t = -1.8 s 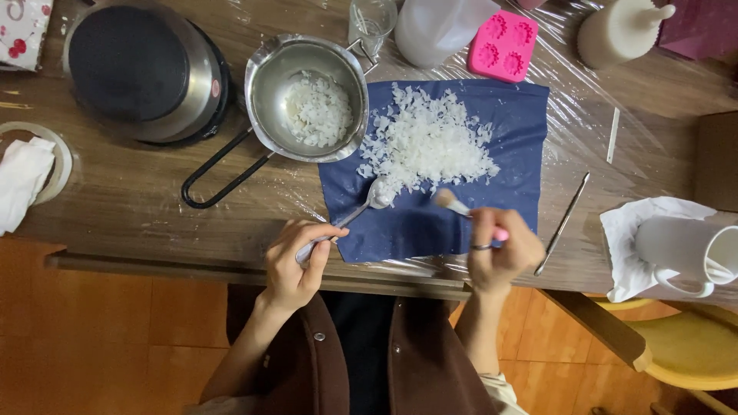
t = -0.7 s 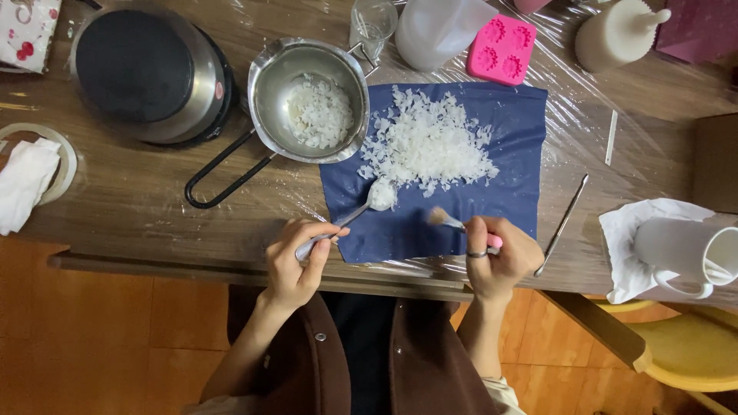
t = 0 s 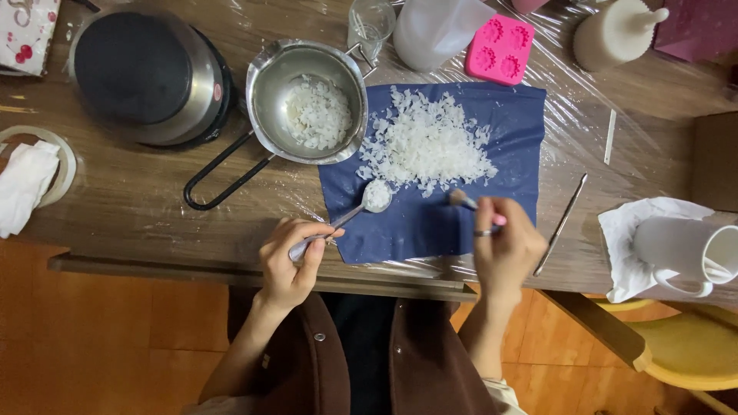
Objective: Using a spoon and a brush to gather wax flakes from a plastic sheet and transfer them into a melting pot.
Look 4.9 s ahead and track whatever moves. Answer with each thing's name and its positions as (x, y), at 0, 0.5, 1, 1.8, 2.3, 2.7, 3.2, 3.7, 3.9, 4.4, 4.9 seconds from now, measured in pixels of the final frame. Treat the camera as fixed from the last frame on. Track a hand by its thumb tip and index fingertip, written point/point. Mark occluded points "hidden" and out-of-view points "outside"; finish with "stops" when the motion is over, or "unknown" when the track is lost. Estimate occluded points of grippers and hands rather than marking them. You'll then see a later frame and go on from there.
metal spoon: (344, 220) (349, 221) (349, 220) (266, 203) (277, 193) stops
pink-handled brush: (477, 207) (477, 212) (427, 218) (327, 155) (350, 133) (360, 131) (347, 157) (364, 143) (343, 173) stops
left hand: (325, 237)/(336, 231) (333, 239)/(343, 232) (319, 238)/(335, 234) (243, 234)/(261, 207) (264, 235)/(275, 211) stops
right hand: (487, 200)/(481, 209) (487, 205)/(479, 212) (436, 219)/(426, 218) (341, 168)/(334, 154) (365, 145)/(354, 132) (374, 143)/(364, 130) (367, 168)/(357, 154) (376, 175)/(361, 147) (356, 188)/(349, 174) (352, 182)/(345, 174) (347, 184)/(343, 176)

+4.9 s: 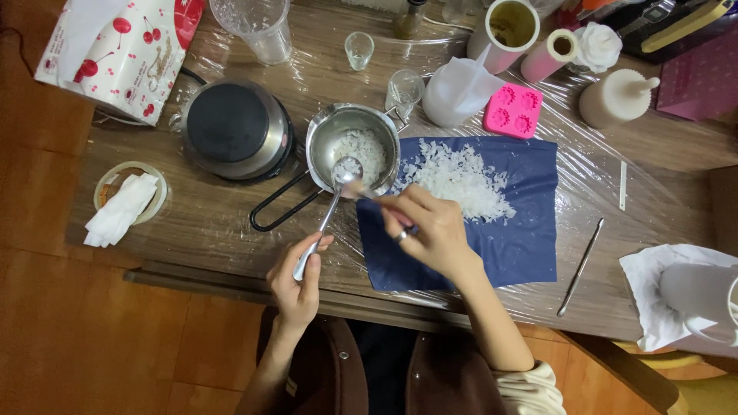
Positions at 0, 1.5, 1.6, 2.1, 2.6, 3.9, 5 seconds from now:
pink-handled brush: (379, 202) (408, 201) (398, 202) (402, 199) (377, 190) (390, 191) (383, 197)
left hand: (316, 252)/(322, 233) (316, 253)/(322, 234) (316, 253)/(323, 234) (313, 253)/(321, 235) (315, 254)/(323, 236) (323, 256)/(335, 241) (315, 251)/(336, 237)
right hand: (384, 210)/(381, 203) (415, 214)/(409, 197) (411, 215)/(405, 202) (416, 211)/(408, 201) (387, 201)/(378, 197) (394, 209)/(382, 196) (385, 205)/(381, 195)

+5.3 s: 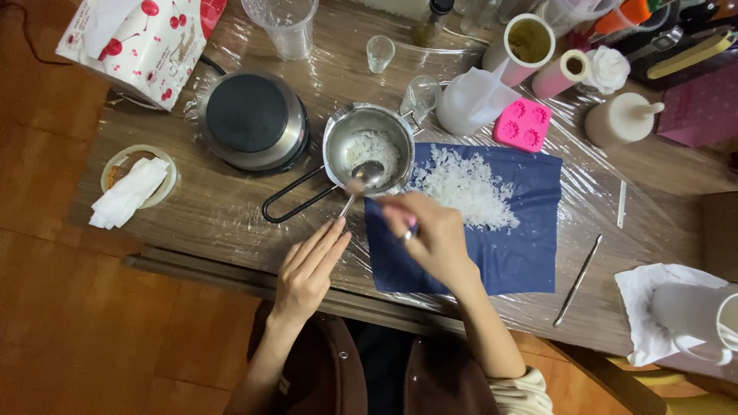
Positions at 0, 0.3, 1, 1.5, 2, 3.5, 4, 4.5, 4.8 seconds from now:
metal spoon: (343, 216) (337, 213) (325, 209) (329, 209) (323, 220) (396, 249) stops
pink-handled brush: (383, 204) (400, 196) (394, 207) (401, 191) (472, 236) (540, 244) (523, 250) (496, 254) (513, 258)
left hand: (326, 246)/(350, 234) (319, 245)/(344, 235) (298, 241)/(309, 222) (310, 239)/(322, 223) (285, 255)/(284, 237) (375, 257)/(368, 232) (378, 259)/(376, 240) (385, 265)/(383, 253) (388, 262)/(387, 252)
right hand: (389, 209)/(385, 198) (409, 201)/(404, 189) (396, 212)/(392, 203) (397, 206)/(392, 197) (478, 236)/(470, 241) (554, 245)/(539, 244) (534, 251)/(522, 249) (509, 254)/(498, 256) (515, 252)/(510, 257)

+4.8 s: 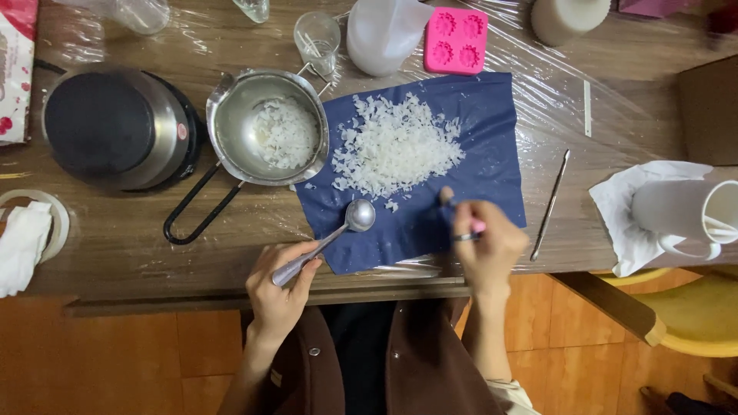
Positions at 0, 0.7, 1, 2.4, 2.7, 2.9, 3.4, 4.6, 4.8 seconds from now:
metal spoon: (326, 241) (259, 270) (275, 264) (324, 237) (325, 235) (327, 235) (326, 231) stops
pink-handled brush: (461, 212) (305, 216) (359, 210) (419, 220) (448, 205) (419, 221) (405, 221) (413, 220) (466, 220)
left hand: (321, 255)/(317, 244) (256, 283)/(252, 278) (273, 279)/(267, 273) (325, 251)/(315, 241) (326, 249)/(318, 239) (326, 249)/(319, 239) (318, 248)/(317, 236) (301, 251)/(304, 227) (302, 250)/(308, 229)
right hand: (462, 205)/(458, 212) (306, 220)/(300, 212) (360, 216)/(353, 210) (425, 225)/(420, 223) (449, 207)/(445, 208) (429, 224)/(422, 224) (412, 225)/(407, 225) (422, 221)/(416, 224) (473, 214)/(465, 225)

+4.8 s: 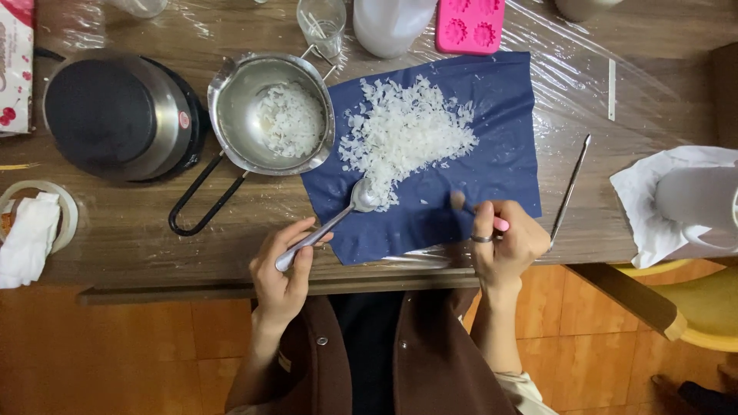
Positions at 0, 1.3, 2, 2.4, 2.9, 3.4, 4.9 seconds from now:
metal spoon: (330, 224) (237, 216) (234, 215) (238, 213) (242, 212) (243, 213) (242, 226)
pink-handled brush: (479, 212) (317, 166) (306, 146) (302, 158) (297, 187) (306, 170) (384, 180)
left hand: (308, 244)/(315, 222) (214, 257)/(232, 229) (223, 255)/(235, 227) (229, 255)/(237, 227) (233, 256)/(242, 227) (240, 256)/(245, 229) (234, 279)/(243, 252)
right hand: (487, 206)/(477, 217) (332, 179)/(322, 168) (317, 169)/(303, 154) (311, 180)/(297, 162) (309, 200)/(299, 188) (317, 182)/(307, 167) (391, 186)/(385, 187)

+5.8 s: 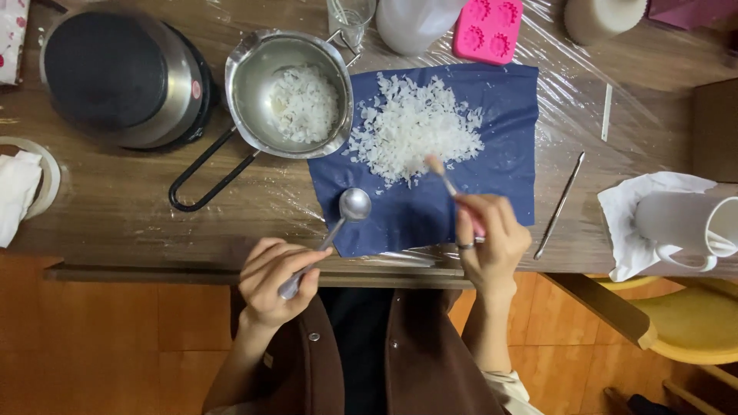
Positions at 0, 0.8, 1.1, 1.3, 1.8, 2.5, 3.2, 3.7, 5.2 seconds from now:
metal spoon: (329, 239) (341, 234) (338, 233) (340, 232) (344, 226) (346, 221) (348, 220) (350, 215) (253, 192)
pink-handled brush: (454, 195) (437, 193) (446, 198) (449, 205) (427, 215) (451, 212) (461, 199) (426, 218) (327, 154)
left hand: (318, 268)/(325, 253) (334, 265)/(339, 246) (330, 263)/(335, 245) (331, 263)/(336, 244) (335, 257)/(344, 241) (331, 247)/(342, 236) (333, 242)/(344, 232) (321, 237)/(339, 229) (239, 233)/(255, 214)
right hand: (465, 210)/(456, 200) (441, 209)/(434, 199) (457, 211)/(447, 207) (455, 209)/(447, 211) (434, 216)/(428, 222) (463, 215)/(452, 221) (472, 201)/(460, 209) (430, 229)/(420, 231) (336, 167)/(328, 156)

